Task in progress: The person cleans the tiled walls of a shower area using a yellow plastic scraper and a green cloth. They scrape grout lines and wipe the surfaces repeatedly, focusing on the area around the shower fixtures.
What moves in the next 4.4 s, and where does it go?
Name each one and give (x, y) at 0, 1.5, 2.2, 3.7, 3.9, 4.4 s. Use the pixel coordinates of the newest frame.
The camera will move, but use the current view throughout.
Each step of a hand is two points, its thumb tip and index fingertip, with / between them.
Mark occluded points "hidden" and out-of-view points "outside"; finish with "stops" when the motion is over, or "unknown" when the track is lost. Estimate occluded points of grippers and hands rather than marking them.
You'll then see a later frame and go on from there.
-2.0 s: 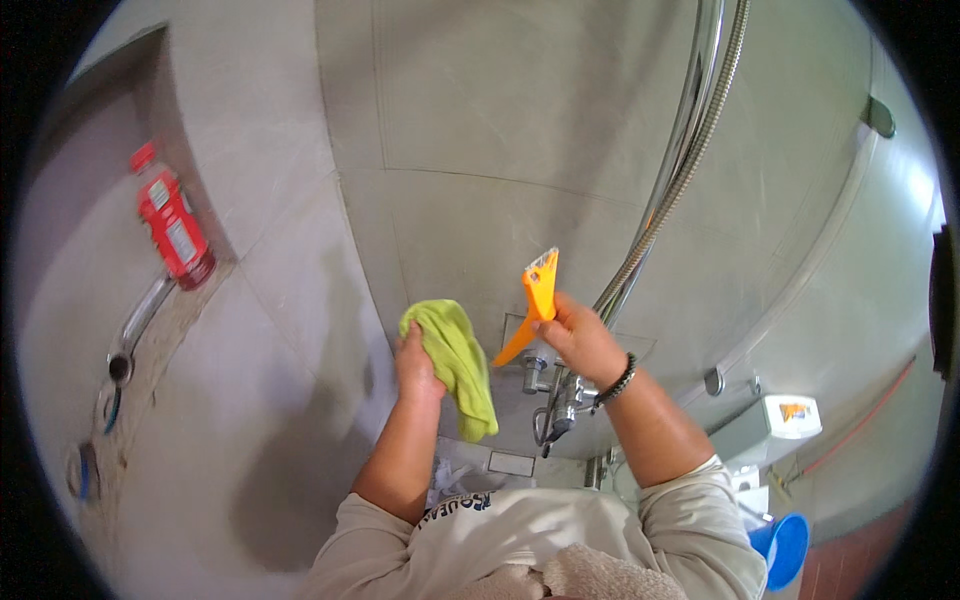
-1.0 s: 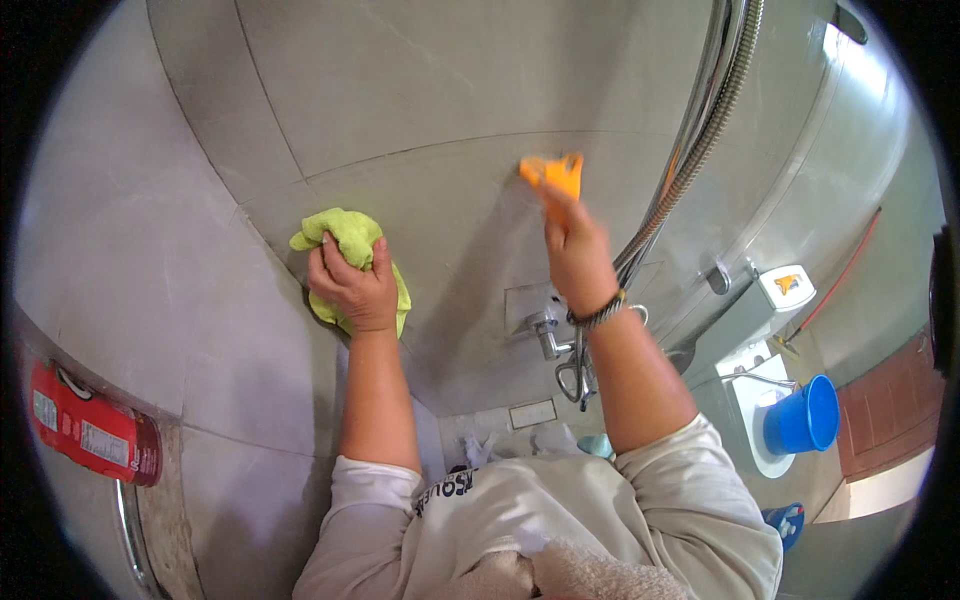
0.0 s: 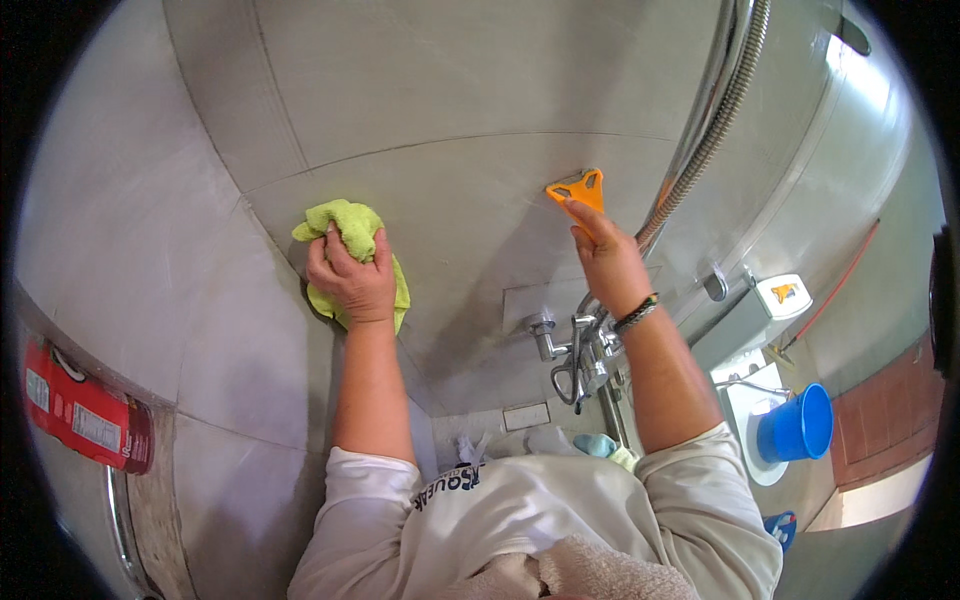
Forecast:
yellow-orange plastic scraper: (585, 198) (427, 180) (417, 182) (302, 199) (389, 206) (461, 176)
green cloth: (353, 247) (351, 257) (335, 269) (345, 274) (340, 279) (339, 272)
left hand: (379, 232)/(327, 226) (378, 246)/(334, 238) (351, 257)/(308, 256) stops
right hand: (571, 227)/(572, 197) (472, 217)/(445, 183) (443, 213)/(411, 188) (339, 224)/(321, 215) (429, 226)/(394, 204) (500, 210)/(471, 173)

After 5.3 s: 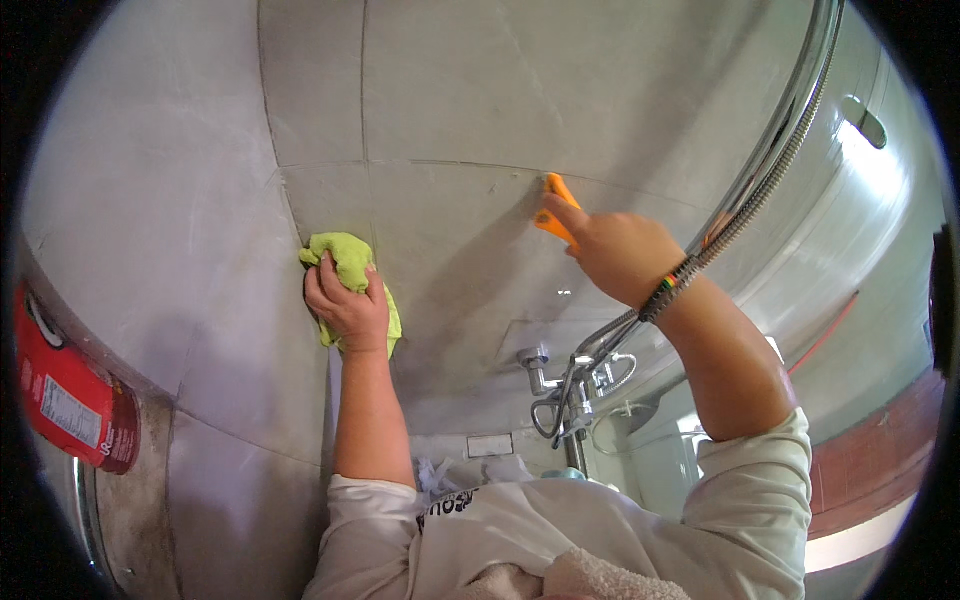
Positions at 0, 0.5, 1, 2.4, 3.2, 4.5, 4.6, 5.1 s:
yellow-orange plastic scraper: (561, 210) (518, 201) (575, 213) (500, 200) (464, 197) (406, 224) (442, 277) (701, 417)
green cloth: (351, 273) (348, 276) (343, 274) (351, 273) (352, 275) (355, 291) (356, 317) (422, 18)
left hand: (363, 265)/(322, 253) (363, 263)/(321, 249) (357, 265)/(316, 252) (365, 263)/(322, 248) (368, 267)/(327, 250) (356, 287)/(317, 268) (334, 288)/(297, 278) unknown
right hand: (573, 248)/(552, 203) (543, 243)/(527, 199) (583, 248)/(567, 205) (537, 235)/(507, 190) (498, 228)/(463, 183) (435, 254)/(398, 224) (476, 310)/(440, 276) (688, 437)/(703, 395)

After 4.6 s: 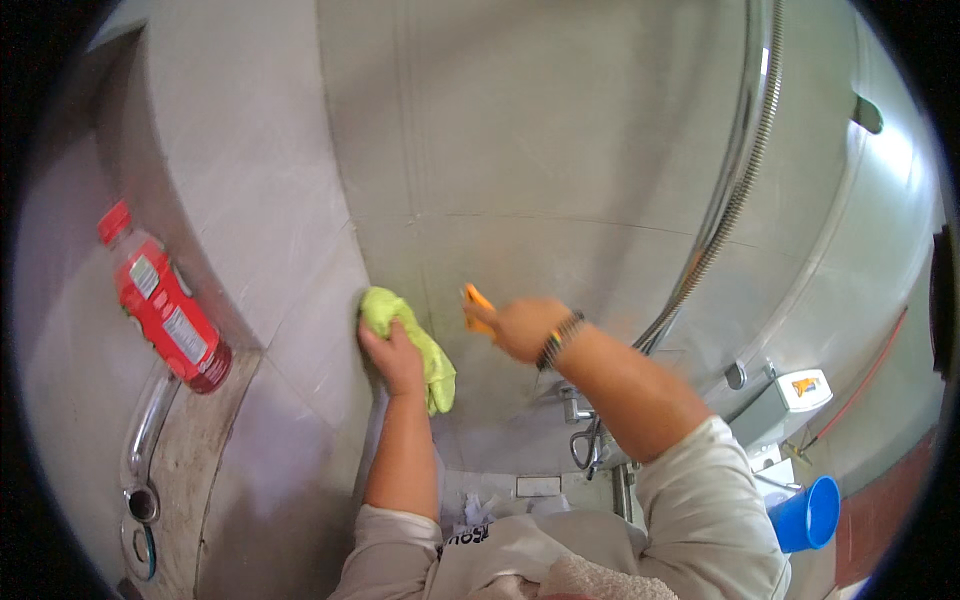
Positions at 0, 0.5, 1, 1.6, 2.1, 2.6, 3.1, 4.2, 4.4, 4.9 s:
yellow-orange plastic scraper: (480, 310) (721, 444) (717, 415) (729, 430) (689, 439) (692, 454) (693, 419) (698, 358) (690, 357) (689, 356)
green cloth: (413, 342) (444, 116) (462, 329) (514, 162) (509, 346) (495, 382) (585, 251) (530, 299) (527, 302) (526, 310)
left hand: (396, 317)/(366, 307) outside (441, 296)/(403, 294) (544, 63)/(522, 19) (548, 358)/(574, 351) (482, 369)/(501, 349) (611, 244)/(635, 222) (507, 244)/(515, 216) (505, 241)/(510, 213) (512, 241)/(507, 213)
right hand: (506, 337)/(479, 309) (708, 465)/(723, 422) (712, 437)/(718, 396) (720, 451)/(734, 409) (682, 462)/(696, 420) (685, 478)/(700, 437) (687, 438)/(712, 400) (695, 380)/(705, 347) stops

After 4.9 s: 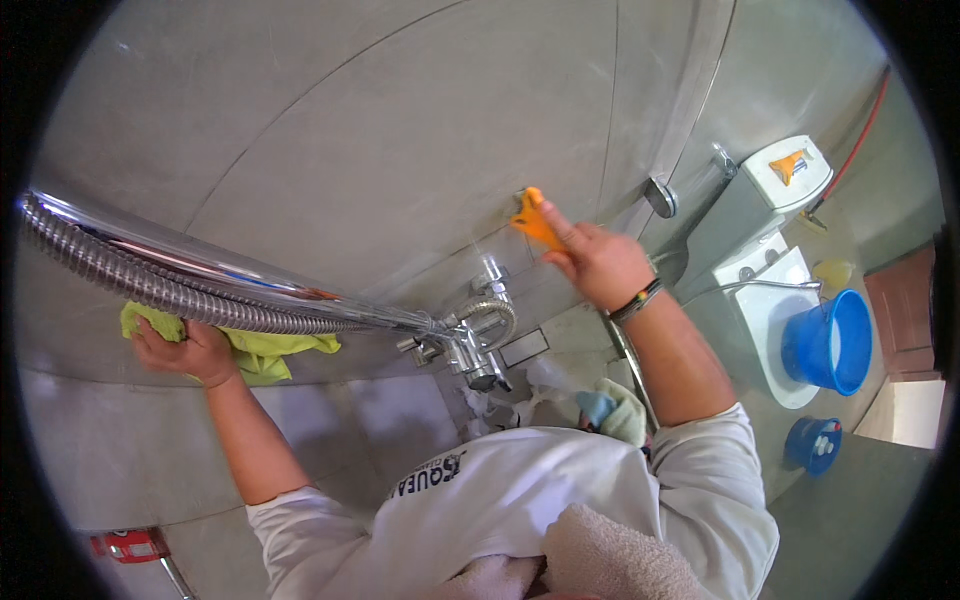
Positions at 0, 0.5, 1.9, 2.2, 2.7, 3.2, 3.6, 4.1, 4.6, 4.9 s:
yellow-orange plastic scraper: (535, 225) (534, 225) (512, 240) (492, 240) (497, 242) (519, 233) (513, 236) (489, 220) (504, 235) (513, 228)
left hand: (181, 305)/(141, 319) (181, 299)/(140, 316) (186, 303)/(144, 309) (183, 299)/(144, 306) (184, 300)/(145, 306) (184, 300)/(143, 307) (190, 301)/(149, 310) stops
right hand: (559, 260)/(549, 204) (556, 259)/(539, 206) (540, 276)/(512, 230) (532, 276)/(504, 230) (524, 279)/(495, 234) (534, 273)/(504, 227) (533, 273)/(502, 228) (534, 255)/(493, 205) (532, 270)/(504, 221) (536, 269)/(504, 223)

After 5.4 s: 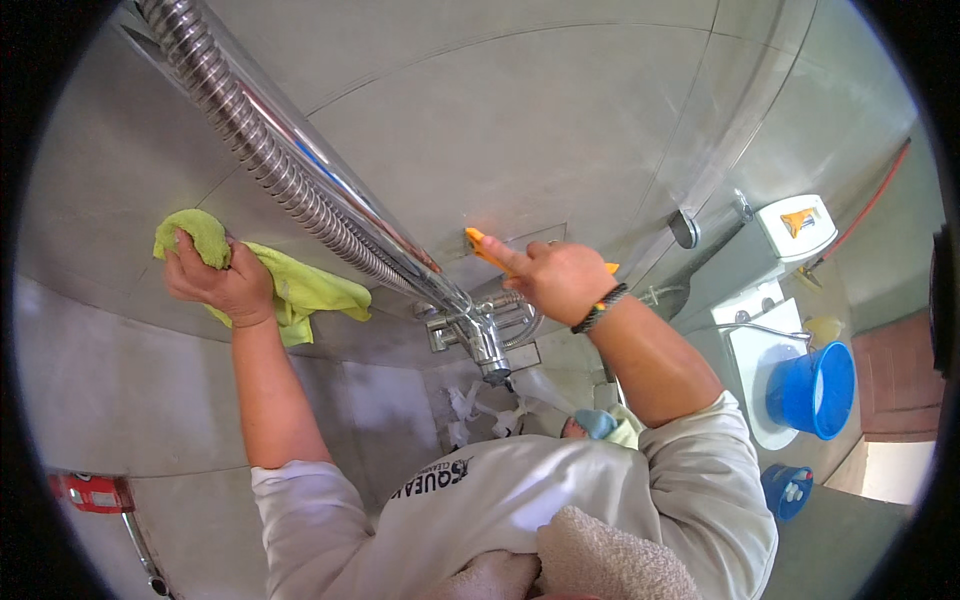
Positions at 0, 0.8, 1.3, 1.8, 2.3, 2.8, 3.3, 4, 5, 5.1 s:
yellow-orange plastic scraper: (485, 247) (517, 234) (572, 229) (558, 242) (560, 236) (550, 238) (528, 244) (531, 234) (460, 256) (563, 267)
right hand: (529, 280)/(506, 233) (551, 269)/(528, 221) (579, 262)/(563, 209) (564, 275)/(567, 209) (569, 272)/(563, 209) (566, 268)/(554, 210) (539, 280)/(516, 230) (552, 271)/(540, 217) (496, 287)/(465, 246) (481, 291)/(447, 253)

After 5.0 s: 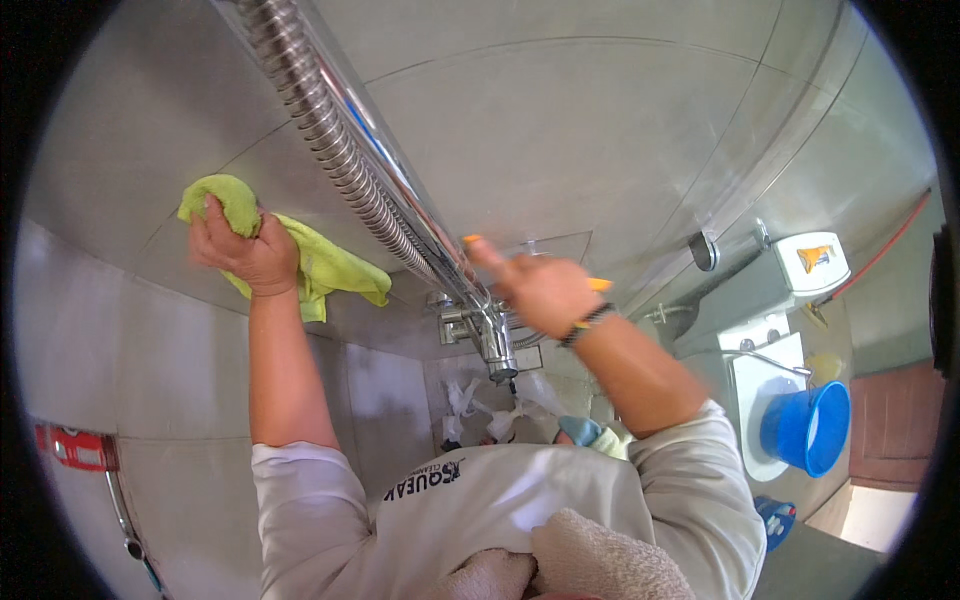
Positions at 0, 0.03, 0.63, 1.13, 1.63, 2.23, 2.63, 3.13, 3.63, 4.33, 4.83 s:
yellow-orange plastic scraper: (483, 252) (583, 274) (609, 265) (590, 305) (499, 419) (616, 360) (567, 268) (557, 248) (519, 249) (539, 241) (558, 238)
green cloth: (297, 252) (299, 253) (193, 400) (150, 576) (178, 599) (178, 599) (178, 599) (178, 599) (178, 599) (178, 599) hidden
left hand: (250, 212)/(208, 199) (250, 213)/(209, 199) (165, 409)/(108, 397) unknown
right hand: (515, 287)/(490, 242) (499, 289)/(470, 248) (606, 284)/(613, 230) (594, 328)/(597, 272) (521, 446)/(522, 399) (620, 375)/(615, 341) (578, 292)/(570, 256) (576, 282)/(564, 242) (545, 286)/(524, 252) (564, 284)/(548, 250) (579, 281)/(570, 241)

